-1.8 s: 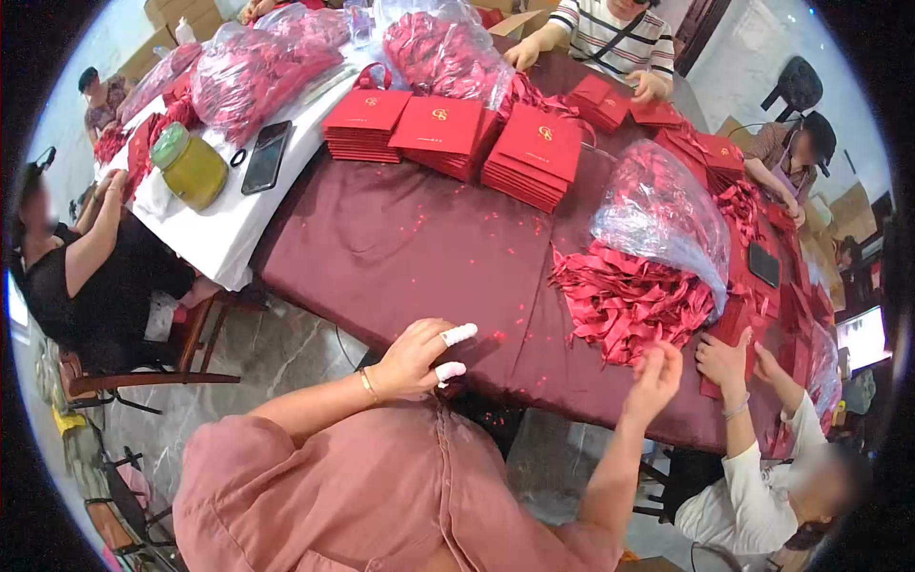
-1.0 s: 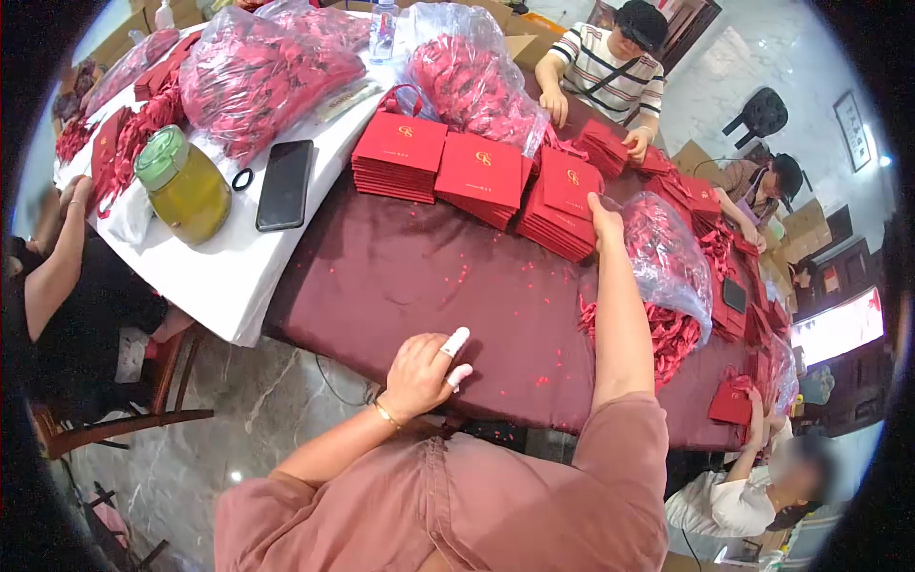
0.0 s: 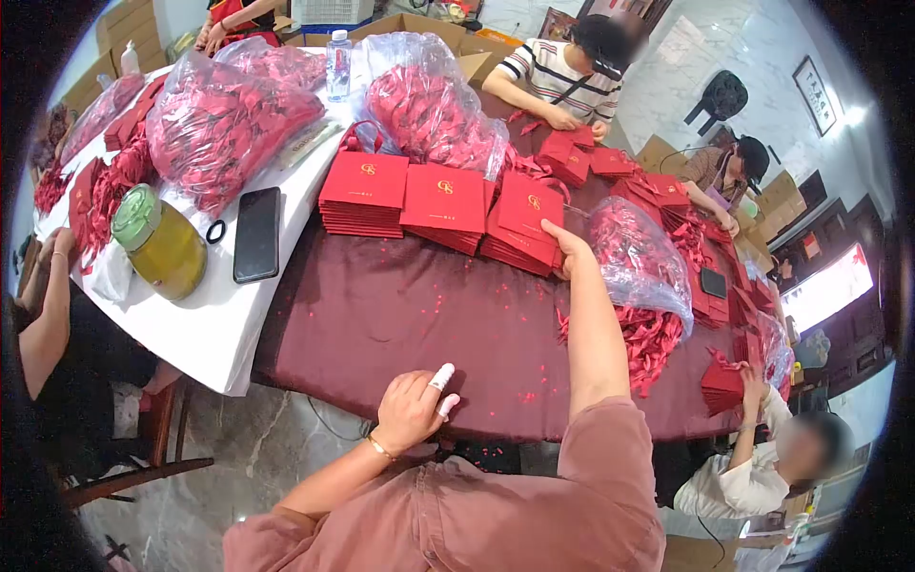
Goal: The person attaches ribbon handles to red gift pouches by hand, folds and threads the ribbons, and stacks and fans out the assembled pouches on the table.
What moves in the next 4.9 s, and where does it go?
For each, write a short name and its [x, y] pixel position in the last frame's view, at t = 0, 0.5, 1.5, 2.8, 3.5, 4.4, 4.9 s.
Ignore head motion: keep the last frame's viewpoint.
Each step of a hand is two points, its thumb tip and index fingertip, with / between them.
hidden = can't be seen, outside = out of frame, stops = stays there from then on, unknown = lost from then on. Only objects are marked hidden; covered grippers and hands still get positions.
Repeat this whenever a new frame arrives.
stack of red gift pouches: [523, 222] [551, 246] [530, 338] [531, 333] [518, 333] [520, 322] [520, 322]
red gift pouch with gold logo: hidden hidden hidden [524, 359] [517, 381] [497, 395] [493, 411]
left hand: [456, 398]/[448, 366] [454, 400]/[446, 363] [522, 349]/[475, 273] [497, 364]/[506, 323] [489, 383]/[497, 344] [471, 371]/[491, 335] [482, 391]/[501, 348]
right hand: [542, 219]/[541, 226] [565, 250]/[568, 247] [527, 349]/[559, 306] [523, 388]/[565, 355] [592, 394]/[586, 385] [509, 383]/[511, 373] [503, 394]/[502, 388]

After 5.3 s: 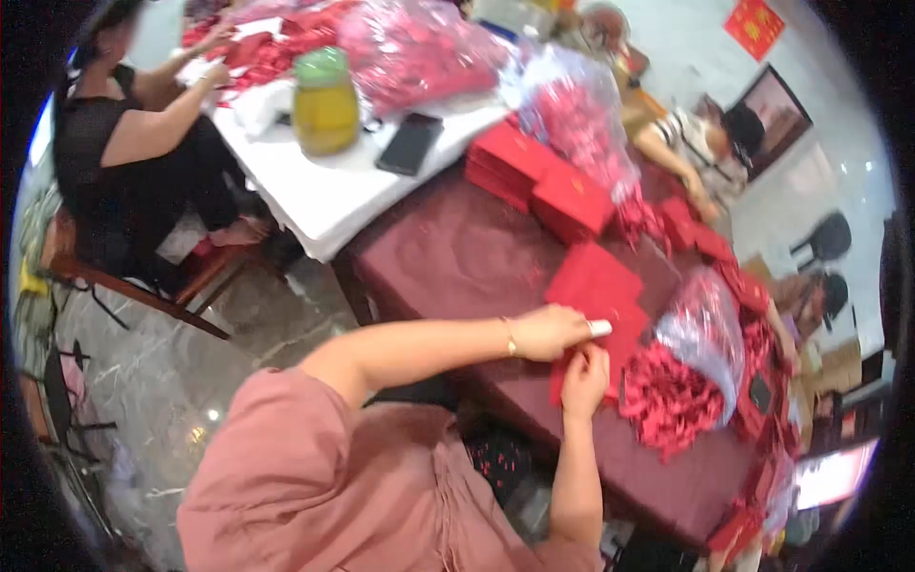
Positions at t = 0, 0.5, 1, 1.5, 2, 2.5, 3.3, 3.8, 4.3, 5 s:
red gift pouch with gold logo: [569, 369] [567, 378] [583, 354] [579, 370] [552, 384] [548, 384] [547, 399] [540, 399] [535, 404] [547, 399]
red satin ribbon: [620, 404] [629, 413] [631, 424] [633, 429] [619, 411] [616, 400] [617, 404] [617, 399] [616, 398] [593, 393]
left hand: [567, 348]/[605, 325] [544, 344]/[585, 314] [563, 322]/[604, 296] [562, 337]/[603, 312] [543, 344]/[578, 318] [538, 345]/[573, 326] [537, 355]/[567, 336] [533, 358]/[565, 340] [540, 363]/[573, 347] [549, 366]/[581, 347]
right hand: [580, 354]/[582, 346] [587, 377]/[589, 371] [591, 374]/[593, 367] [598, 375]/[601, 370] [570, 370]/[574, 365] [561, 365]/[566, 363] [571, 366]/[574, 362] [560, 368]/[564, 368] [557, 372]/[562, 374] [563, 367]/[567, 364]

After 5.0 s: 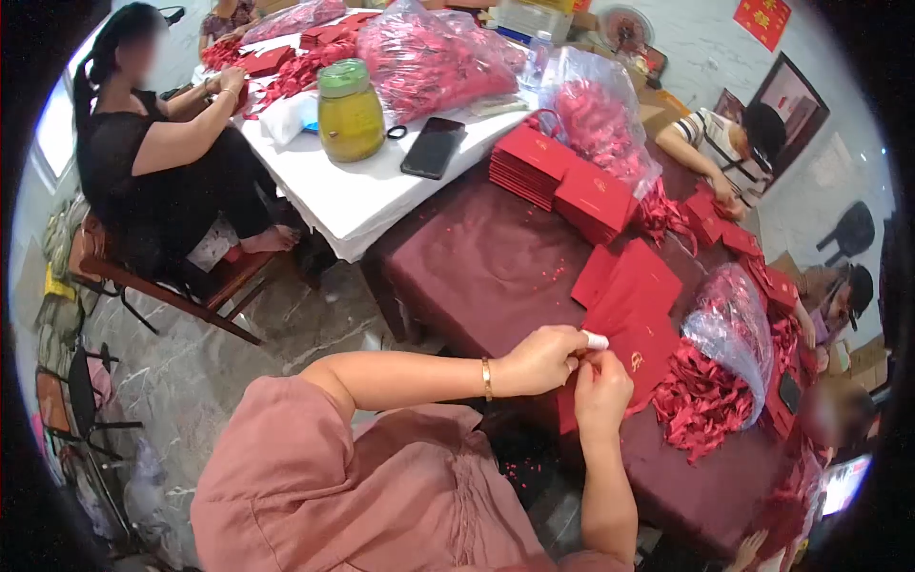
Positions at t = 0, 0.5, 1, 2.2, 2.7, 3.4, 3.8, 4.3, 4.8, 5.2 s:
red gift pouch with gold logo: [570, 393] [582, 382] [573, 392] [569, 401] [567, 402] [571, 405] [562, 417] [577, 387] [573, 409] [596, 416]
red satin ribbon: [616, 389] [599, 385] [594, 422] [583, 412] [582, 415] [559, 446] [561, 446] [588, 411] [573, 441] [531, 464]
left hand: [573, 359]/[604, 339] [568, 346]/[584, 320] [570, 347]/[573, 321] [581, 370]/[613, 348] [578, 376]/[618, 351] [577, 379]/[616, 361] [572, 384]/[613, 362] [568, 357]/[595, 316] [558, 361]/[605, 336] [568, 360]/[606, 320]
right hand: [587, 361]/[590, 358] [609, 401]/[621, 386] [648, 398]/[649, 409] [607, 388]/[613, 386] [611, 382]/[616, 380] [599, 385]/[601, 386] [597, 380]/[601, 382] [641, 372]/[652, 362] [620, 390]/[624, 383] [650, 395]/[649, 386]

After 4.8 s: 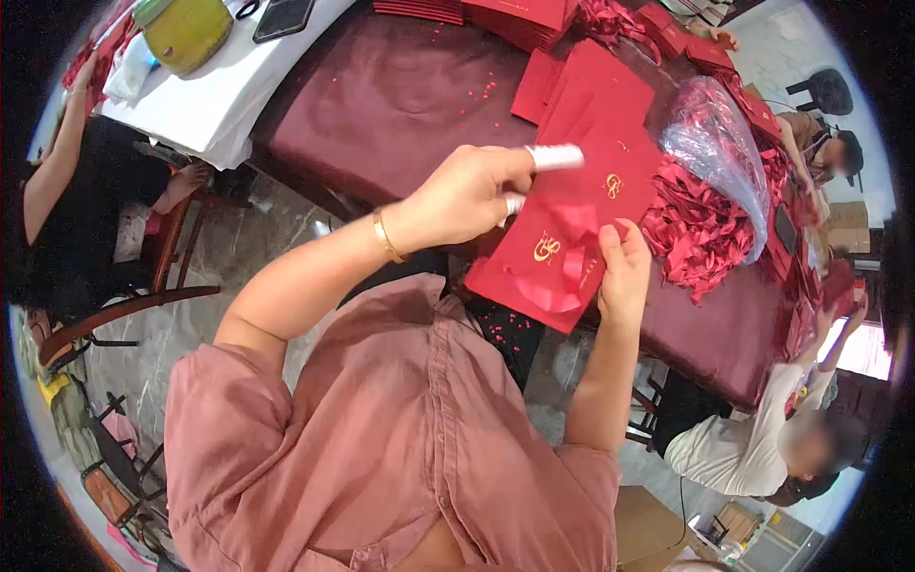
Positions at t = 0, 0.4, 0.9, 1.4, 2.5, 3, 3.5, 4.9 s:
red gift pouch with gold logo: [548, 260] [579, 261] [589, 233] [592, 247] [577, 260] [595, 248] [467, 157] [444, 156]
red satin ribbon: [558, 300] [514, 333] [532, 295] [531, 306] [550, 311] [487, 165] [470, 72] [444, 81]
left hand: [510, 201]/[571, 157] [524, 198]/[568, 133] [505, 225]/[559, 167] [519, 232]/[565, 173] [515, 178]/[529, 129] [466, 130]/[462, 141] [403, 101]/[395, 62] [402, 169]/[405, 105]
right hand: [604, 225]/[606, 216] [644, 229]/[640, 218] [650, 219]/[646, 211] [656, 231]/[651, 221] [653, 232]/[649, 225] [668, 241]/[670, 232] [550, 225]/[564, 209] [480, 200]/[478, 189]

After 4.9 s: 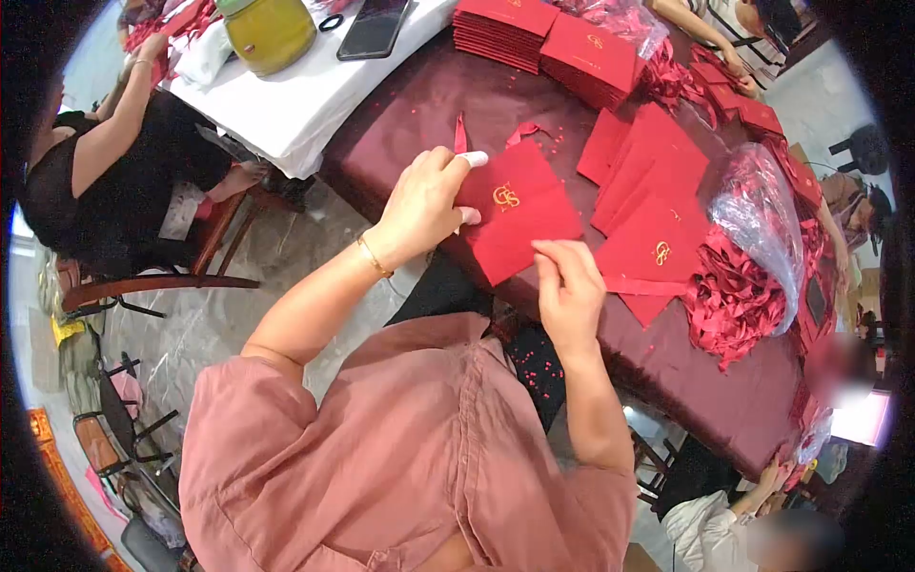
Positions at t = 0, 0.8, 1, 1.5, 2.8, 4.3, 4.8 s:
red gift pouch with gold logo: [515, 209] [497, 230] [489, 234] [507, 260] [537, 236] [544, 194] [530, 234]
red satin ribbon: [520, 133] [520, 143] [525, 146] stops
red satin ribbon: [640, 286] [600, 282] [609, 276] [613, 302] [579, 281] hidden [571, 267]
left hand: [470, 212]/[482, 152] [467, 224]/[497, 144] [467, 223]/[508, 148] [487, 232]/[538, 161] [497, 202]/[502, 158] [501, 201]/[503, 169] [498, 189]/[503, 162]
right hand: [542, 255]/[542, 244] [499, 213]/[504, 210] [501, 217]/[509, 218] [513, 222]/[520, 224] [790, 297]/[771, 234] unknown

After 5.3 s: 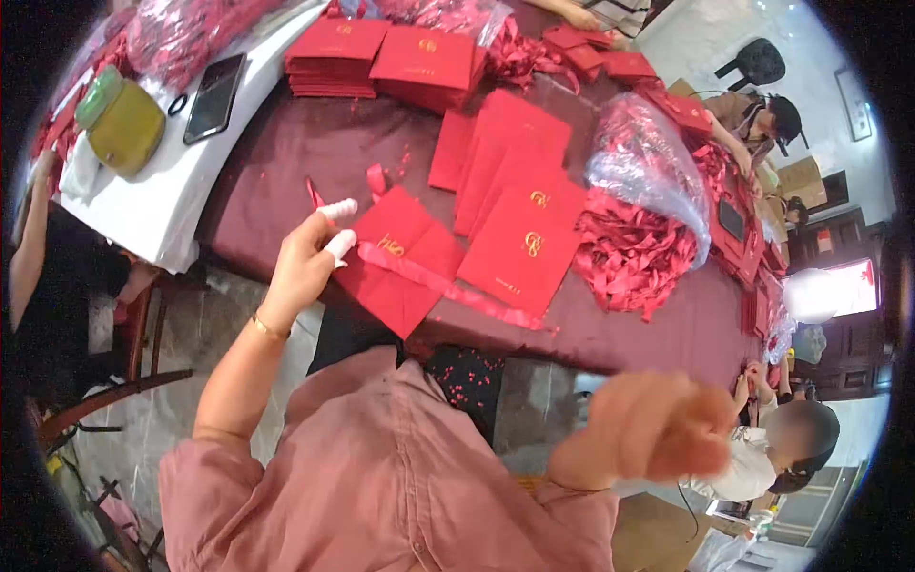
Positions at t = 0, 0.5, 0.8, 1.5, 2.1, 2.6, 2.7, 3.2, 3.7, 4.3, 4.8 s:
red gift pouch with gold logo: [397, 260] [401, 259] [399, 258] [397, 260] [396, 259] [399, 256] [398, 257] [393, 262] [388, 269] [384, 272] [386, 290]
red satin ribbon: [377, 179] [379, 179] [384, 179] [384, 178] [376, 178] [384, 176] [383, 174] [373, 172] [361, 179] [347, 187] [359, 194]
red satin ribbon: [455, 292] [452, 290] [457, 294] [455, 294] [450, 291] [451, 289] [449, 289] [453, 289] [453, 309] [427, 322] [424, 333]
left hand: [351, 234]/[353, 207] [349, 235]/[353, 205] [348, 235]/[353, 202] [351, 231]/[355, 201] [356, 232]/[354, 202] [358, 224]/[359, 194] [354, 216]/[356, 187] [372, 225]/[379, 183] [373, 241]/[381, 200] [358, 239]/[364, 197] [368, 256]/[379, 211]
right hand: [734, 459]/[667, 449] [780, 511]/[725, 571] [699, 316]/[662, 268] [720, 347]/[704, 296] [705, 301]/[680, 250] [548, 316]/[553, 300] [533, 322]/[541, 308] [530, 323]/[535, 320] [550, 269]/[562, 247] [447, 230]/[448, 224] [417, 250]/[418, 240]

